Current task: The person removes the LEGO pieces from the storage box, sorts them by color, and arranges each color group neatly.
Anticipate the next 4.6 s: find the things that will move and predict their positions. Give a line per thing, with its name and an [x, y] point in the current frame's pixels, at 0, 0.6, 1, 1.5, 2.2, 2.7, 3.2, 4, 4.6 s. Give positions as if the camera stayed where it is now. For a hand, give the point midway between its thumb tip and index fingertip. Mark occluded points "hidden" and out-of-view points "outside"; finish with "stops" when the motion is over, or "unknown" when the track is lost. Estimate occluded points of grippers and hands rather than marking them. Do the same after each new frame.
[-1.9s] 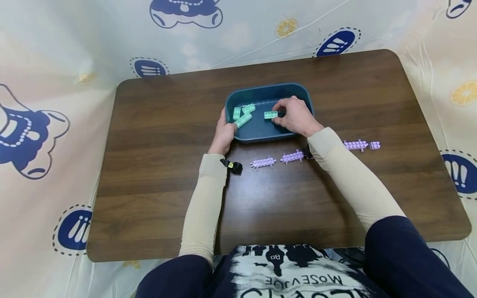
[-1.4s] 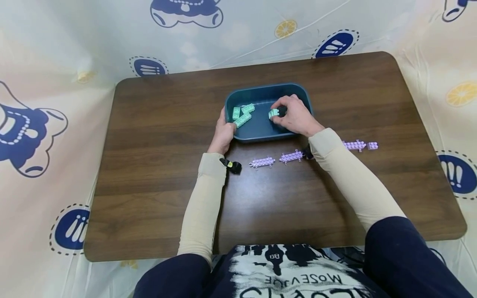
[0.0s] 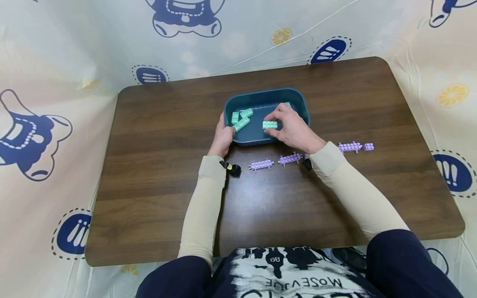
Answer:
mint green brick: [270, 125] [269, 139] [268, 149] [265, 166] [259, 178] stops
right hand: [259, 128] [258, 142] [257, 152] [253, 170] [248, 183] [249, 184] [249, 185] [250, 185] [259, 147]

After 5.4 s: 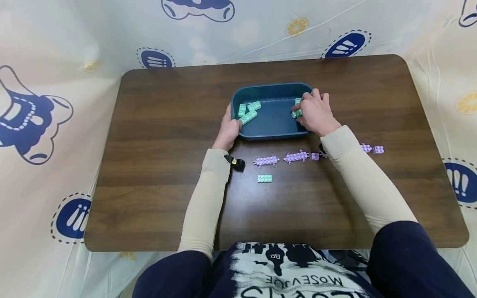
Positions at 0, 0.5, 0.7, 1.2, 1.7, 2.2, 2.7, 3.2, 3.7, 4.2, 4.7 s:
mint green brick: [297, 113] [296, 115] [296, 114] [296, 115] [296, 115] [297, 122] [297, 132] [290, 149] [286, 161] [285, 171] [284, 174]
right hand: [289, 114] [289, 115] [289, 115] [289, 117] [287, 116] [287, 124] [286, 136] [280, 153] [277, 164] [275, 174] [275, 178]

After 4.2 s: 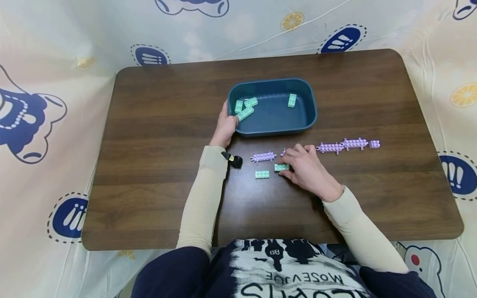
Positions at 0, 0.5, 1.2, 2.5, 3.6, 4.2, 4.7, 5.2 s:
right hand: [272, 170] [272, 174] [271, 174] [268, 172] [282, 98] [280, 95] [282, 98] [281, 106]

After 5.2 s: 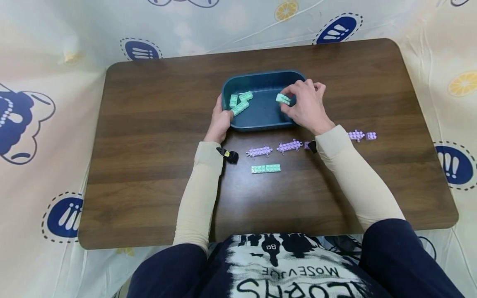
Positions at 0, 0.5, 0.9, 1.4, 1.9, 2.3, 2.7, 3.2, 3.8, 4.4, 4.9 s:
mint green brick: [283, 99] [291, 109] [291, 120] [293, 138] [292, 151] [293, 158] [291, 163] [290, 165] stops
right hand: [276, 100] [283, 111] [282, 121] [284, 140] [283, 155] [284, 162] [283, 166] [282, 168] [281, 169] [279, 169] [281, 164]

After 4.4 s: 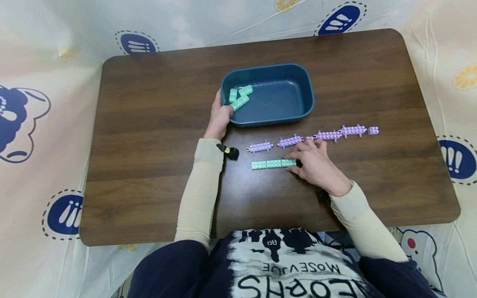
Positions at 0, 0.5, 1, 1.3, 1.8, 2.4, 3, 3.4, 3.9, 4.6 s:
mint green brick: [245, 90] [245, 90] [245, 90] [245, 91] [255, 96] [271, 93] [283, 97] [284, 98] [297, 108] [301, 126]
right hand: [279, 166] [282, 161] [254, 94] [239, 92] [246, 99] [262, 95] [272, 99] [278, 100] [289, 110] [294, 128]

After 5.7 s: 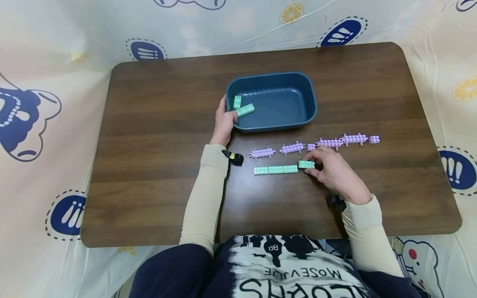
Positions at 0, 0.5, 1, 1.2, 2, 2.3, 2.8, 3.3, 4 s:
right hand: [300, 168] [300, 170] [300, 171] [299, 171] [298, 170] [299, 168] [280, 118] [238, 107] [244, 111]

